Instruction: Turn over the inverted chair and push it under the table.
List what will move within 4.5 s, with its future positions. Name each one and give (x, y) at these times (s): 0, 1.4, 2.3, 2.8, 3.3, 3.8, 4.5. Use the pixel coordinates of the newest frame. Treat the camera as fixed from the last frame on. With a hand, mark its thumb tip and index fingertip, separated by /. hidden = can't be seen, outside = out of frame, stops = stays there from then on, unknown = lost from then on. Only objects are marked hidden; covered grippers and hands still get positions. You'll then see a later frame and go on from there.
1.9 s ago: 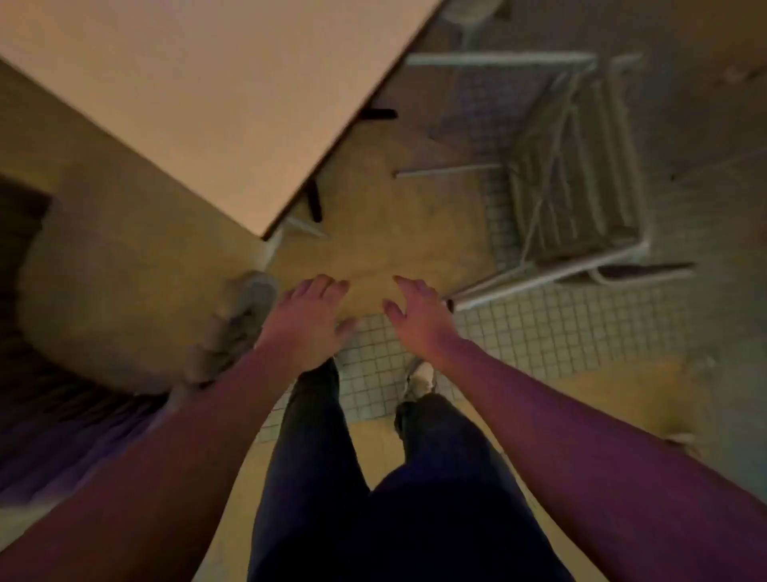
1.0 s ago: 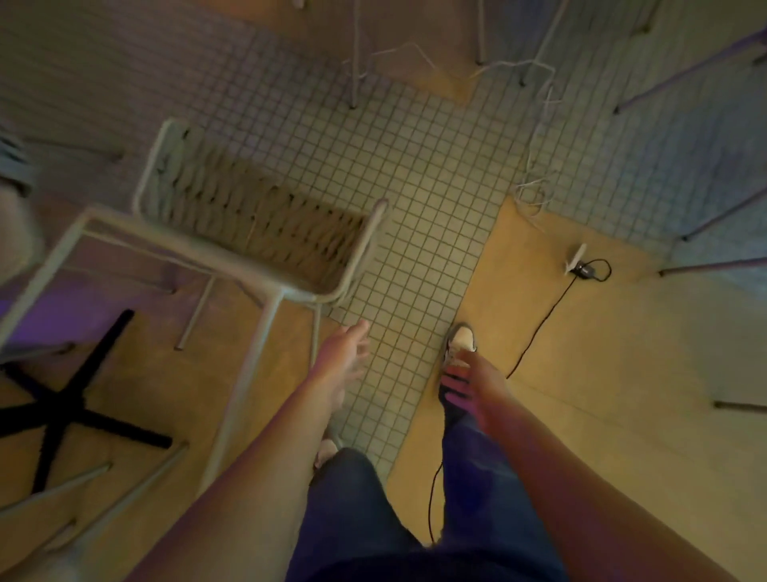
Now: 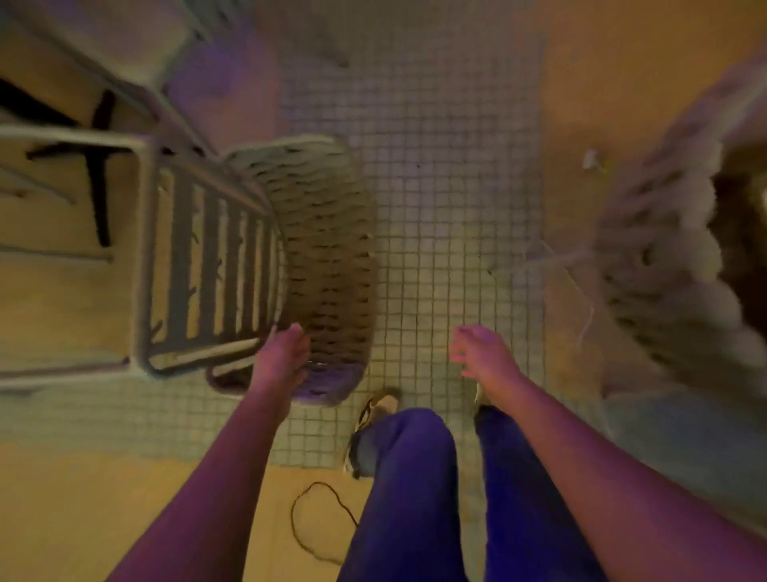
woven chair with bare slatted seat: (240, 270) (240, 270) (260, 282) (238, 280) (136, 284) (47, 270) (51, 311)
left hand: (299, 322)/(309, 328) (358, 294)/(368, 292) (363, 310)/(363, 313) (355, 313)/(359, 316) (284, 345)/(297, 352) (180, 345)/(196, 350) (209, 397)/(224, 400)
right hand: (453, 327)/(448, 339) (359, 250)/(364, 257) (364, 253)/(368, 257) (347, 241)/(350, 249) (290, 239)/(305, 235) (200, 205)/(217, 201) (232, 222)/(249, 179)

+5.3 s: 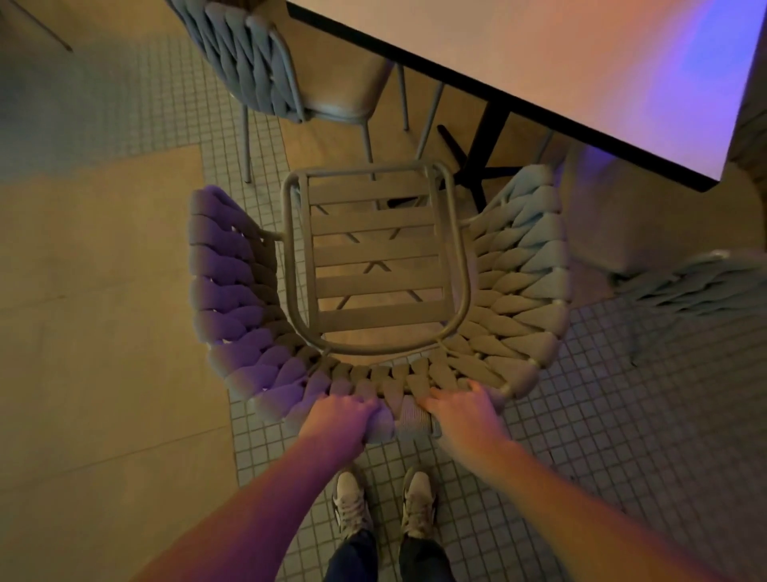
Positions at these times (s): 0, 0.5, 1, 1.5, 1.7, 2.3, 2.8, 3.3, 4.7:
woven chair with bare slatted seat: (378, 288) (382, 310) (379, 314) (380, 317) (378, 312) (390, 299) (402, 294) (402, 284) (378, 278)
left hand: (358, 432)/(374, 402) (350, 456)/(367, 423) (242, 258)/(232, 229) (228, 239)/(204, 202) (237, 214)/(222, 174) (289, 162)/(281, 118) (309, 147)/(305, 106) (319, 132)/(316, 92) (568, 268)/(554, 265)
right hand: (437, 431)/(420, 401) (423, 462)/(412, 423) (471, 263)/(486, 229) (532, 244)/(555, 195) (534, 258)/(562, 210) (550, 284)/(593, 248) (564, 274)/(608, 237) (567, 263)/(613, 223) (660, 356)/(669, 362)

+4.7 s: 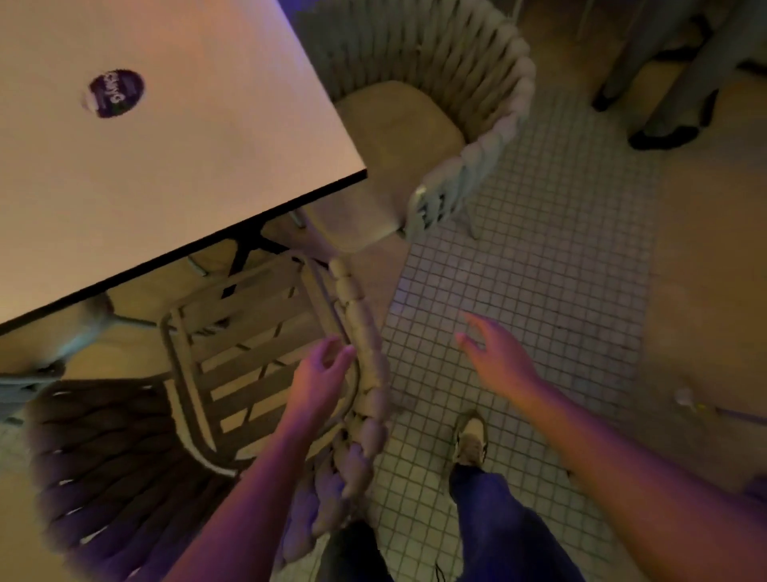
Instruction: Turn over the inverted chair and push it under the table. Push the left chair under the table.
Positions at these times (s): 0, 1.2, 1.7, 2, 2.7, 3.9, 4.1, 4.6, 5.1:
woven chair with seat cushion: (401, 144) (401, 144) (401, 144) (413, 129) (407, 137) (399, 99) (396, 96) (399, 88) (399, 84)
left hand: (353, 347)/(347, 340) (530, 61)/(502, 69) (492, 87)/(472, 99) (480, 90)/(463, 104) (461, 154)/(452, 180) (432, 115)/(418, 136) (433, 110)/(420, 131) (433, 103)/(420, 124) (431, 104)/(416, 125)
right hand: (456, 330)/(468, 312) (601, 3)/(587, 3) outside outside (361, 5)/(328, 4) outside outside outside outside

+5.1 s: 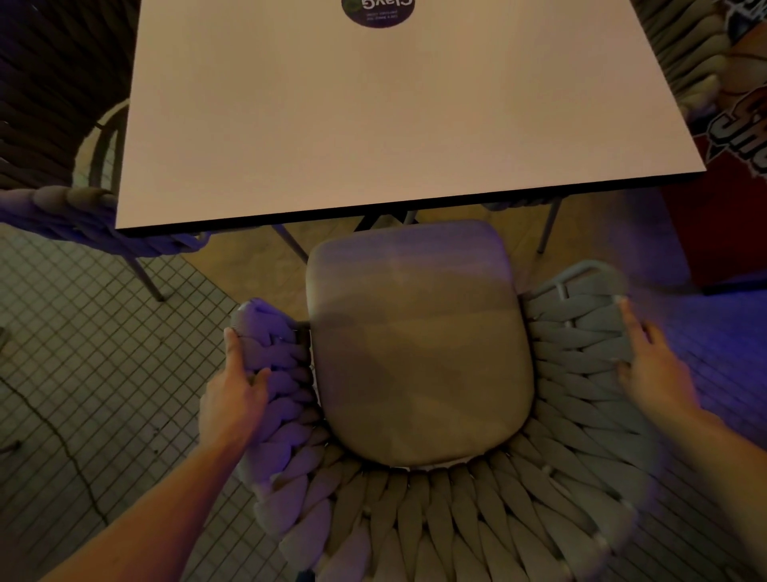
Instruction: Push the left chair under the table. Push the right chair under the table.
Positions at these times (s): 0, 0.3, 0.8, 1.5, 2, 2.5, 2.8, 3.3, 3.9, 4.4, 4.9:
left hand: (266, 368)/(225, 327) (261, 367)/(220, 326) (262, 366)/(220, 327) (259, 341)/(226, 315) outside outside outside outside outside outside outside
right hand: (615, 366)/(621, 298) (612, 366)/(616, 299) (611, 365)/(617, 298) (493, 320)/(515, 291) (88, 325)/(124, 293) outside outside outside outside outside outside

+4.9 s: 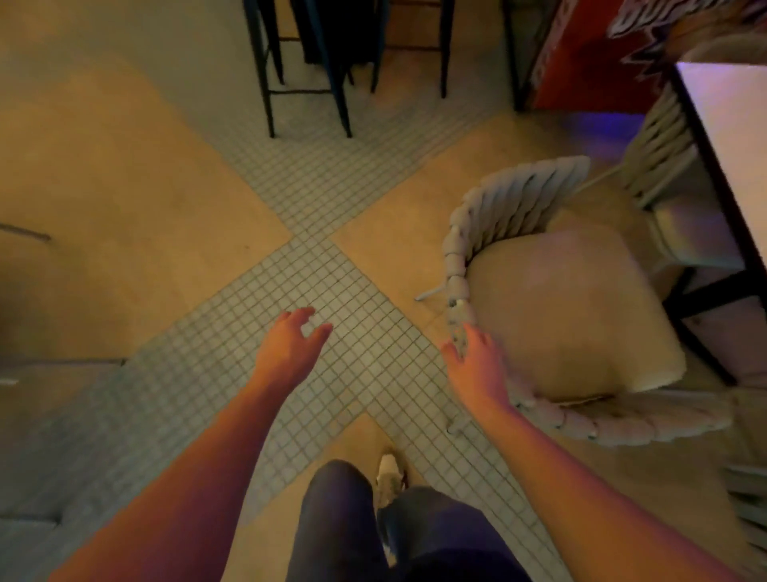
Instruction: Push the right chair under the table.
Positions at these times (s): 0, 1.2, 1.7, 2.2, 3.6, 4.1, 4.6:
woven chair with seat cushion: (557, 312) (534, 309) (534, 298) (539, 268) (549, 262) stops
left hand: (328, 321)/(313, 308) (557, 175)/(574, 153) (563, 166)/(584, 145) (583, 139)/(604, 120) (600, 134)/(622, 116) (601, 133)/(623, 117) (609, 128)/(625, 113)
right hand: (446, 339)/(463, 321) (620, 400)/(688, 408) (613, 389)/(692, 390) (604, 335)/(675, 339) (616, 328)/(678, 340) (614, 327)/(678, 338) unknown

